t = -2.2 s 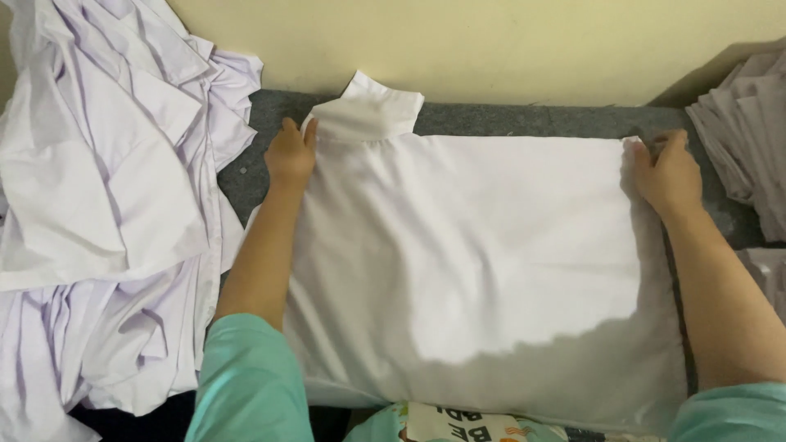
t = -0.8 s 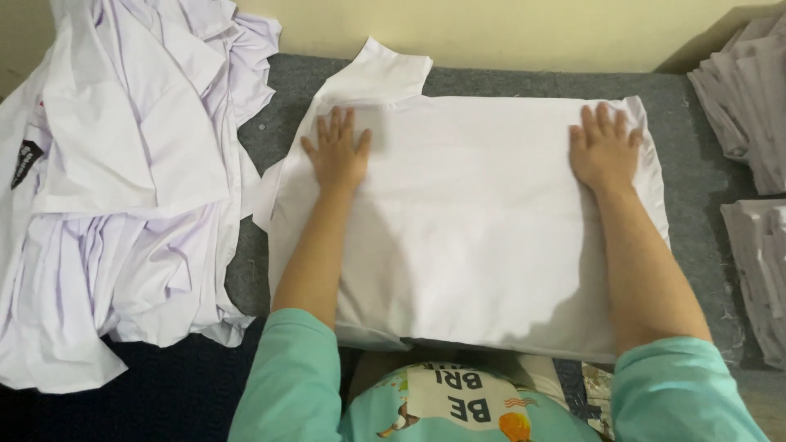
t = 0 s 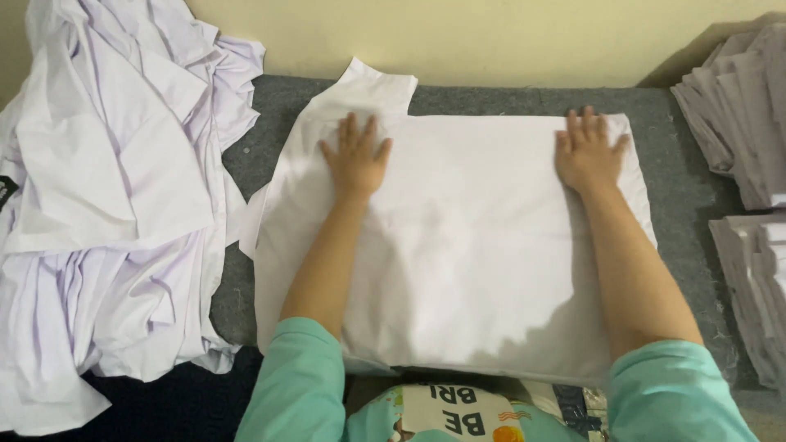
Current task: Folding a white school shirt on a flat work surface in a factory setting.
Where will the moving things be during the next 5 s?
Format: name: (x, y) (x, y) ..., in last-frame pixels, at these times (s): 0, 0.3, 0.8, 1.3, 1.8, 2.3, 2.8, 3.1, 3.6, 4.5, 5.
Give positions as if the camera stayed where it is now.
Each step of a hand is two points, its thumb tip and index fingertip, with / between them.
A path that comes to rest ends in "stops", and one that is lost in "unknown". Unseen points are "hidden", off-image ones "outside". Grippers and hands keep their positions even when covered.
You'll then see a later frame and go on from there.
left hand: (387, 142)/(371, 119) (335, 117)/(298, 115) (311, 104)/(309, 119) (305, 96)/(307, 108) (304, 93)/(309, 105) (305, 102)/(305, 115) (298, 108)/(304, 113) (300, 104)/(305, 111) (318, 101)/(301, 98) (386, 267)/(370, 227) (306, 306)/(281, 274)
right hand: (558, 131)/(570, 112) (628, 113)/(638, 127) (607, 101)/(630, 123) (617, 108)/(627, 108) (619, 105)/(628, 91) (622, 96)/(625, 100) (612, 106)/(612, 107) (619, 105)/(618, 106) (607, 105)/(623, 99) (534, 246)/(557, 214) (592, 305)/(614, 275)

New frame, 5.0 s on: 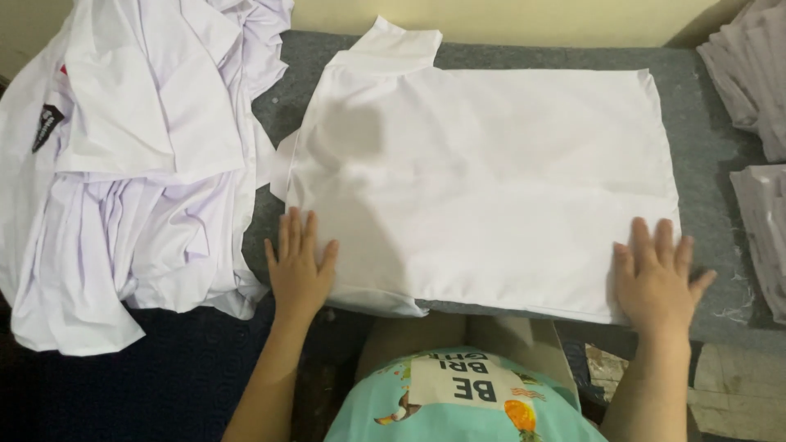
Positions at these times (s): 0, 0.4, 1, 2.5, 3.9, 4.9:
left hand: (334, 245)/(311, 213) (341, 257)/(321, 233) (413, 249)/(412, 251) (377, 278)/(382, 253) (294, 265)/(278, 294) (303, 301)/(319, 296)
right hand: (620, 242)/(641, 217) (677, 289)/(698, 274) (675, 289)/(679, 280) (659, 274)/(663, 265) (663, 307)/(681, 325) (625, 220)/(605, 202)

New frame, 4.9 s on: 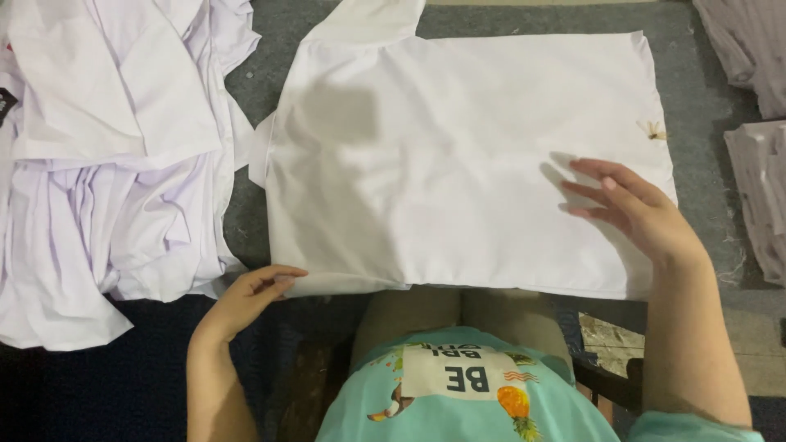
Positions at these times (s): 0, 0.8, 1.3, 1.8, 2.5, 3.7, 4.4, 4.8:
white short-sleeved school shirt: (469, 160) (467, 162) (469, 165) (469, 137) (470, 133) stops
left hand: (290, 280)/(307, 275) (275, 284)/(279, 235) (302, 302)/(311, 273) (295, 159)/(308, 169) (283, 136)/(286, 133) (277, 191)/(265, 197) (266, 179)/(261, 192) (274, 179)/(270, 196)
right hand: (614, 180)/(594, 163) (721, 266)/(721, 239) (675, 299)/(654, 259) (670, 174)/(670, 186) (665, 177)/(673, 184) (669, 194)/(673, 211) (678, 193)/(678, 207) (674, 195)/(677, 203)

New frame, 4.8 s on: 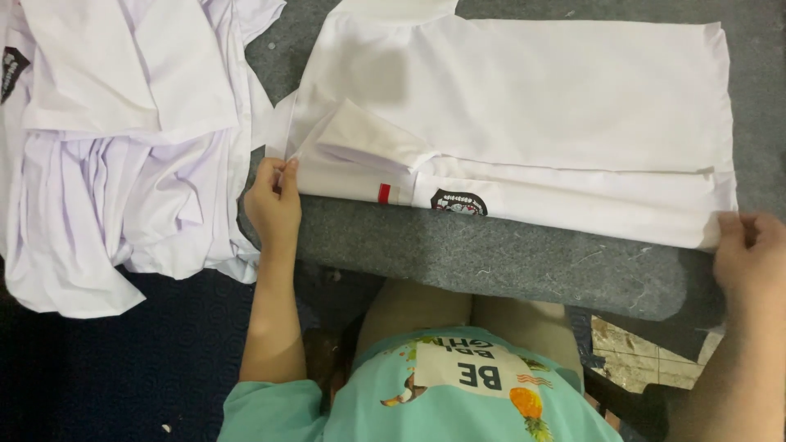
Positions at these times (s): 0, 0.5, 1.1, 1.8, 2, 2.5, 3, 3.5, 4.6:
left hand: (293, 162)/(287, 179) (299, 166)/(293, 180) (292, 170)/(291, 183) (318, 157)/(303, 160) (355, 151)/(333, 160) (347, 153)/(330, 138) (382, 190)/(336, 141) (421, 191)/(401, 149) (310, 142)/(306, 153)
right hand: (729, 213)/(731, 221) (724, 211)/(737, 228) (718, 205)/(732, 234) (666, 176)/(694, 158) (462, 205)/(456, 197) (410, 168)/(412, 123) (388, 136)/(383, 110) (447, 212)/(453, 169) (713, 193)/(734, 208)

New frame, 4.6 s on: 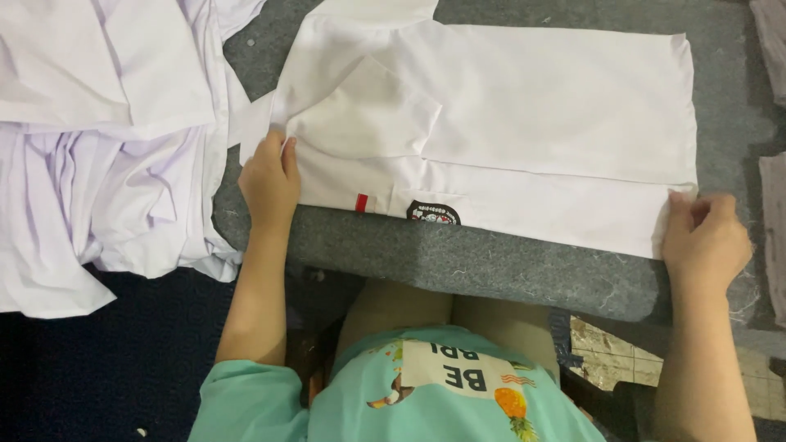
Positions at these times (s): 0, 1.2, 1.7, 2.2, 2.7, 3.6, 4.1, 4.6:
left hand: (288, 142)/(284, 153) (345, 210)/(326, 173) (363, 224)/(350, 181) (381, 196)/(372, 168) (366, 182)/(346, 143) (279, 156)/(268, 182) (270, 156)/(261, 191) (261, 159)/(253, 165)
right hand: (678, 197)/(697, 212) (474, 153)/(478, 137) (400, 91)/(410, 81) (395, 162)/(399, 131) (565, 215)/(584, 178) (687, 198)/(704, 222) (683, 195)/(707, 220) (680, 198)/(705, 208)

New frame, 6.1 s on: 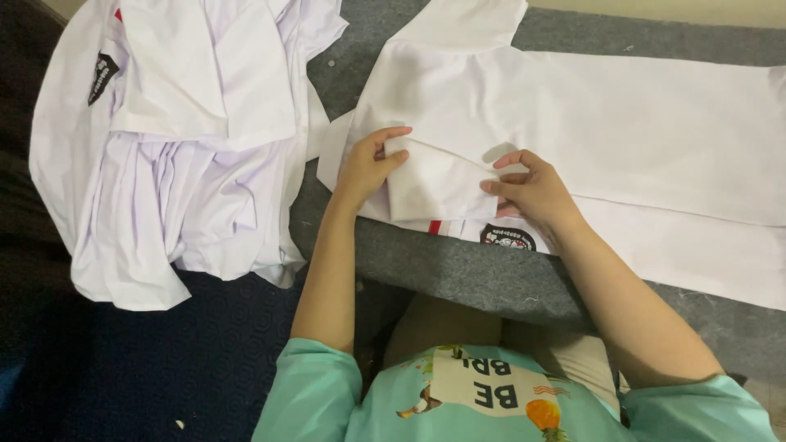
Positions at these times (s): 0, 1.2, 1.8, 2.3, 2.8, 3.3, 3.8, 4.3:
white short-sleeved school shirt: (565, 160) (556, 164) (555, 195) (553, 200) (566, 207) (564, 228) (556, 230) (551, 230)
left hand: (403, 154)/(406, 127) (349, 198)/(318, 189) (340, 232)/(295, 196) (423, 76)/(393, 57) (436, 20)/(430, 29) (379, 182)/(393, 160) (368, 243)/(395, 247) (378, 127)/(349, 123)
right hand: (484, 187)/(495, 169) (774, 283)/outside (774, 314)/outside outside outside outside (778, 257)/outside outside

